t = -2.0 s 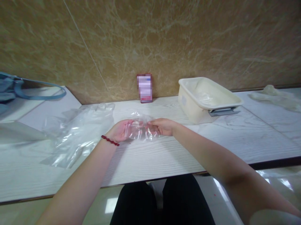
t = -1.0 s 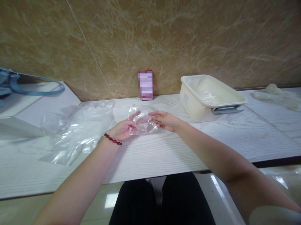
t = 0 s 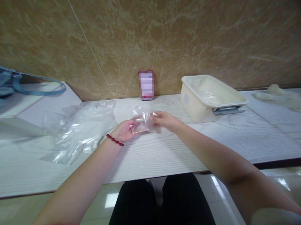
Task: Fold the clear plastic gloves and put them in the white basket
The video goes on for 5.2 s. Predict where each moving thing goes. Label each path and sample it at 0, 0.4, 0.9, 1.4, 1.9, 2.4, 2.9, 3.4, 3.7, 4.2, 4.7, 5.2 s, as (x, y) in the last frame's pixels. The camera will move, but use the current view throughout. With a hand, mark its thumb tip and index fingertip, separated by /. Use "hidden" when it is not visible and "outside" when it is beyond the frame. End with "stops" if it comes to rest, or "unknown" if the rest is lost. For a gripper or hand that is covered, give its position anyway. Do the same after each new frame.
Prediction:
clear plastic glove: (144, 122) (146, 124) (148, 125) (143, 120) (142, 121) (142, 123) (139, 117) (142, 119) (143, 118) (145, 118) (147, 123) (148, 118)
left hand: (139, 124)/(144, 115) (139, 119)/(145, 118) (140, 121)/(146, 119) (136, 120)/(139, 114) (131, 118)/(134, 115) (134, 117)/(135, 116) (130, 116)/(130, 112) (135, 118)/(133, 113) (138, 120)/(137, 112) (141, 127)/(139, 110) (138, 129)/(140, 111) (141, 117)/(144, 117)
right hand: (149, 120)/(149, 118) (153, 112)/(152, 117) (153, 115)/(154, 115) (152, 120)/(151, 116) (155, 114)/(153, 113) (152, 114)/(151, 114) (149, 119)/(148, 120) (148, 121)/(149, 123) (151, 115)/(152, 118) (152, 116)/(153, 117) (155, 110)/(152, 116) (153, 111)/(156, 114)

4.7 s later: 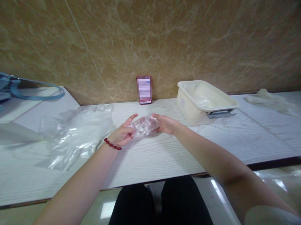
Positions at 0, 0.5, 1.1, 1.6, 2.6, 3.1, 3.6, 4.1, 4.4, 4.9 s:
clear plastic glove: (144, 126) (146, 122) (141, 115) (142, 116) (144, 127) (146, 123) (146, 123) (144, 122) (145, 122) (145, 128)
left hand: (136, 133)/(138, 115) (139, 121)/(142, 121) (137, 120)/(135, 119) (138, 119)/(135, 119) (137, 117)/(141, 118) (143, 121)/(145, 122) (143, 121)/(143, 123) (140, 121)/(141, 121) (141, 121)/(143, 122) (140, 124)/(139, 124)
right hand: (153, 114)/(150, 119) (151, 114)/(153, 117) (147, 122)/(149, 119) (149, 122)/(150, 115) (145, 123)/(144, 126) (145, 123)/(144, 125) (146, 123)/(148, 127) (148, 119)/(146, 120) (147, 120)/(147, 123) (151, 123)/(149, 122)

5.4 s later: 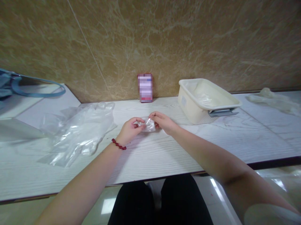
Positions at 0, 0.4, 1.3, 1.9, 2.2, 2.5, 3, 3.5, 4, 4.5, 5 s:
clear plastic glove: (148, 124) (143, 121) (193, 73) (208, 100) (203, 103) (201, 104) hidden hidden hidden hidden hidden
clear plastic glove: hidden hidden hidden hidden hidden hidden hidden hidden (84, 129) (80, 134) (87, 136)
left hand: (146, 126)/(144, 123) (146, 126)/(142, 118) (140, 119)/(137, 110) (143, 122)/(141, 114) (143, 122)/(142, 115) (143, 122)/(143, 116) (144, 125)/(146, 121) (95, 131)/(97, 127) (70, 146)/(68, 142) (66, 143)/(66, 146) (70, 126)/(75, 130)
right hand: (150, 119)/(149, 118) (148, 120)/(148, 121) (200, 74)/(195, 78) (210, 96)/(211, 94) (204, 102)/(204, 100) (211, 107)/(205, 105) (204, 87)/(203, 86) (167, 131)/(166, 133) (173, 130)/(172, 131) (173, 130)/(172, 132) (161, 129)/(160, 131)

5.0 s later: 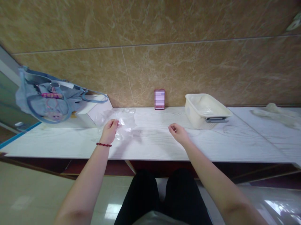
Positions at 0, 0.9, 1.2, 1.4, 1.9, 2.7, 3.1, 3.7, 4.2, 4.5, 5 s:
clear plastic glove: (124, 127) (158, 120) (160, 120) (161, 122) (162, 120) (161, 108) (164, 124) (161, 130) stops
left hand: (117, 120)/(118, 123) (154, 109)/(156, 105) (154, 109)/(156, 103) (157, 106)/(159, 103) (154, 112)/(153, 110) (153, 108)/(152, 108) (154, 134)/(155, 136) (144, 126)/(145, 125) (147, 124)/(145, 123) (146, 123)/(145, 124) (149, 123)/(145, 120)
right hand: (169, 128)/(169, 129) (161, 109)/(160, 108) (160, 113)/(160, 106) (161, 112)/(162, 108) (172, 107)/(173, 108) (172, 108)/(171, 110) (171, 136)/(168, 133) (172, 124)/(170, 122) (156, 134)/(153, 129) (155, 137)/(152, 131) (156, 136)/(152, 132)

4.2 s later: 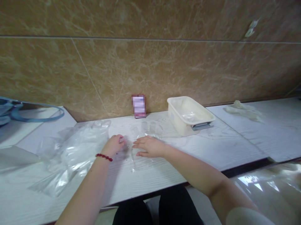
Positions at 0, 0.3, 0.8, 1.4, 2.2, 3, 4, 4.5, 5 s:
left hand: (125, 140)/(123, 138) (124, 139)/(124, 141) (128, 140)/(123, 136) (132, 146)/(134, 134) (131, 143)/(133, 141) (132, 141)/(132, 138) (135, 149)/(135, 137) (137, 148)/(138, 140) (136, 152)/(137, 143)
right hand: (138, 156)/(133, 148) (136, 160)/(132, 151) (137, 158)/(132, 152) (140, 145)/(137, 141) (143, 143)/(139, 145) (141, 143)/(138, 139) (143, 142)/(142, 142) (145, 142)/(145, 143) (145, 141)/(146, 142)

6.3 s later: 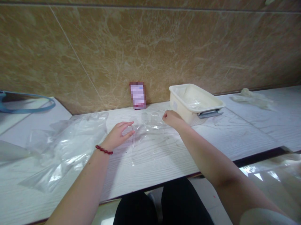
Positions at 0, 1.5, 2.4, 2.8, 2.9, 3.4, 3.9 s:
clear plastic glove: (150, 136) (152, 130) (153, 130) stops
left hand: (135, 132)/(135, 124) (149, 125)/(149, 124) (150, 126)/(150, 126) stops
right hand: (165, 117)/(165, 118) (161, 127)/(158, 125) (153, 119)/(155, 122) (156, 119)/(157, 119) (156, 119)/(158, 118) (157, 116)/(160, 117) (157, 119)/(160, 117)

